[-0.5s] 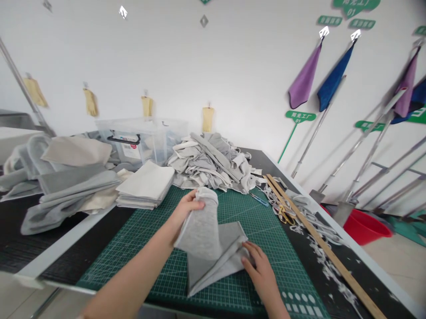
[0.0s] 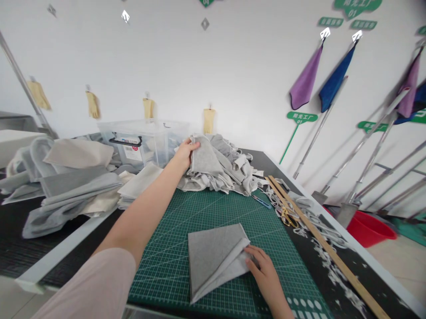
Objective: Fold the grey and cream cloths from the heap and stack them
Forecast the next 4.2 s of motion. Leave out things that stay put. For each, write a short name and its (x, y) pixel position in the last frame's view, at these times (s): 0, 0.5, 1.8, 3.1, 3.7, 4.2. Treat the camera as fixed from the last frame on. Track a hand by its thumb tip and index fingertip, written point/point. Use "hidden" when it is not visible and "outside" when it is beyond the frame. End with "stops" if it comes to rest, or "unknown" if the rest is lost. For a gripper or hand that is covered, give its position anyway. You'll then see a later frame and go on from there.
long grey cloth: (215, 257) (216, 257) (224, 255) (236, 188) (240, 236) (228, 240)
left hand: (201, 143)/(199, 138) (200, 170)/(201, 171) (214, 234)/(213, 236) (252, 154)/(246, 158) (226, 138)/(223, 146) (205, 177)/(200, 169)
right hand: (248, 258)/(244, 250) (249, 259)/(244, 250) (253, 259)/(252, 245) (250, 221)/(277, 201) (297, 215)/(292, 206) (261, 190)/(261, 185)

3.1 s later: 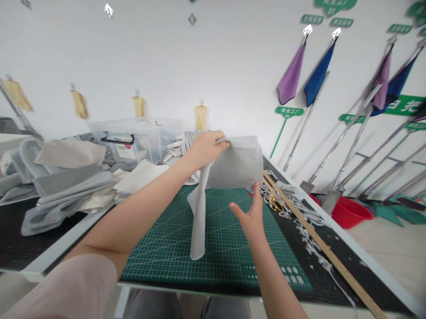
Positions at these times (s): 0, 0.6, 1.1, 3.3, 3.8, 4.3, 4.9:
long grey cloth: (220, 173) (221, 209) (218, 223) (215, 243) (217, 246) (215, 242) (213, 246)
left hand: (231, 144)/(228, 147) (204, 129)/(204, 136) (197, 169)/(192, 163) (185, 233)/(192, 234) unknown
right hand: (235, 202)/(258, 185) (270, 192)/(268, 187) (247, 178)/(248, 174) (249, 252)/(239, 254) (254, 256)/(251, 256) (260, 264)/(266, 244) (259, 278)/(261, 267)

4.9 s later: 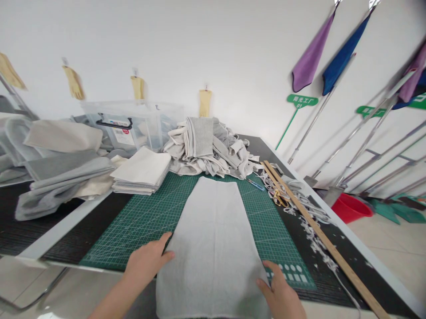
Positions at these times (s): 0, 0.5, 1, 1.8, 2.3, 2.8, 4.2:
long grey cloth: (214, 241) (214, 243) (213, 228) (215, 227) (215, 232) (213, 230) (215, 224)
left hand: (169, 251)/(169, 236) (197, 187)/(191, 189) (203, 182)/(207, 185) (190, 180)/(192, 176) (189, 183)/(185, 183) (187, 180)/(183, 184) (190, 179)/(185, 185)
right hand: (263, 277)/(264, 264) (235, 199)/(239, 197) (233, 188)/(229, 188) (247, 189)/(245, 183) (249, 188)/(250, 191) (251, 186)/(249, 192) (242, 188)/(246, 194)

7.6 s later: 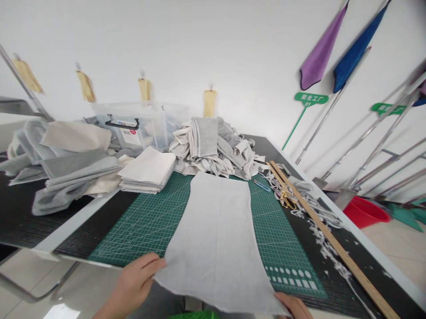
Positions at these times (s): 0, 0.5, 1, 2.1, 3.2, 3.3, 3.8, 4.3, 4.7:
long grey cloth: (218, 235) (218, 242) (218, 252) (215, 228) stops

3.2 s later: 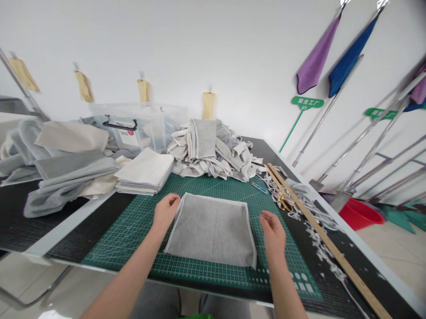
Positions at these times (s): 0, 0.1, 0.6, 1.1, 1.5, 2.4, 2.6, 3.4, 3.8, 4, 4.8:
long grey cloth: (212, 230) (212, 230) (214, 227) (213, 228) (213, 229) (205, 222) (207, 226) (207, 236) (208, 246) (207, 249) (205, 231)
left hand: (181, 201)/(183, 201) (199, 223)/(202, 216) (198, 240)/(200, 221) (181, 218)/(173, 200) (191, 209)/(185, 193) unknown
right hand: (260, 219)/(260, 213) (242, 240)/(239, 230) (234, 256)/(237, 235) (241, 253)/(245, 235) (240, 255)/(244, 236) (219, 280)/(214, 250) (232, 267)/(220, 252) (232, 288)/(217, 277) (253, 305)/(239, 301) (254, 303)/(246, 304) (235, 223)/(236, 213)

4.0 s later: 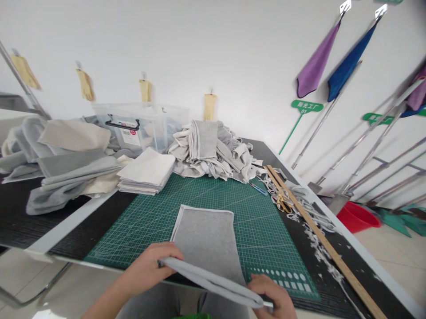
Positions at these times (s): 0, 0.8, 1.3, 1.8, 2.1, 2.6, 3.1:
long grey cloth: (208, 248) (206, 231) (207, 231) (208, 225) (215, 234) (179, 194) (148, 122)
left hand: (175, 265)/(182, 264) (184, 217)/(183, 202) (200, 240)/(206, 235) (207, 271)/(216, 236) (197, 264)/(221, 246) (170, 180)/(173, 180) (147, 130)/(151, 123)
right hand: (253, 300)/(245, 301) (235, 223)/(236, 213) (225, 226)/(227, 209) (218, 238)/(216, 238) (213, 251)/(210, 249) (212, 251)/(209, 265) (207, 257)/(209, 273)

